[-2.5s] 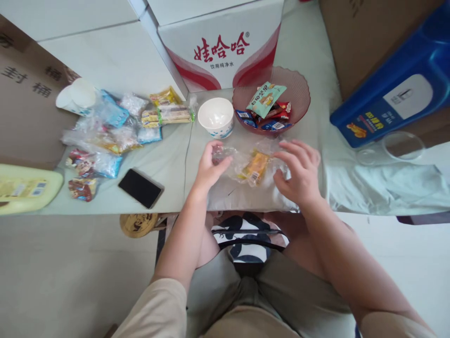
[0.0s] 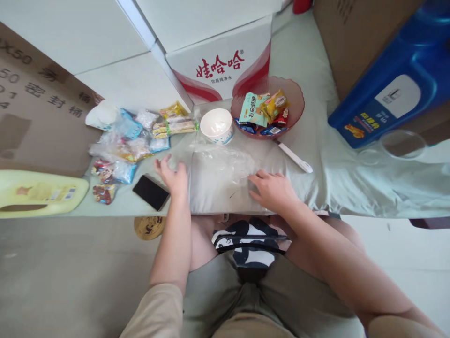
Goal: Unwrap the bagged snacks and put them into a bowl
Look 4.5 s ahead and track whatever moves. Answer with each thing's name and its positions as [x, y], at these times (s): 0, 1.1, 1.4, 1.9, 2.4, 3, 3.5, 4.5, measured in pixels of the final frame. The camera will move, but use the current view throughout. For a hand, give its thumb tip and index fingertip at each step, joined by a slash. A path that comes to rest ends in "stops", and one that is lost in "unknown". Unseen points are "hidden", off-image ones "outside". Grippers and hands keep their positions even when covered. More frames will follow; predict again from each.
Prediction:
clear plastic wrap: [221, 167] [220, 188] [223, 191] [219, 195] [233, 184] [236, 188] [239, 184] [252, 211]
left hand: [186, 164]/[179, 154] [193, 211]/[191, 214] [189, 205]/[190, 207] [184, 203]/[187, 207] [200, 186]/[199, 190] [201, 189]/[198, 189] [200, 180]/[199, 173] [216, 171]/[209, 158]
right hand: [252, 191]/[250, 183] [248, 211]/[244, 198] [262, 191]/[245, 187] [256, 202]/[242, 187] [265, 186]/[264, 178] [267, 176]/[268, 174] [271, 187]/[272, 160] [247, 206]/[253, 206]

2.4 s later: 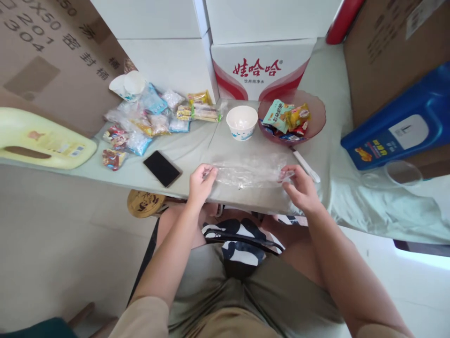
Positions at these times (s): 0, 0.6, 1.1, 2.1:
clear plastic wrap: [247, 175] [247, 180] [249, 179] [263, 201]
left hand: [216, 170]/[212, 174] [213, 174]/[210, 174] [212, 167]/[213, 160] [236, 158]/[231, 146]
right hand: [278, 182]/[277, 175] [278, 176]/[279, 174] [279, 186]/[285, 163] [260, 195]/[263, 197]

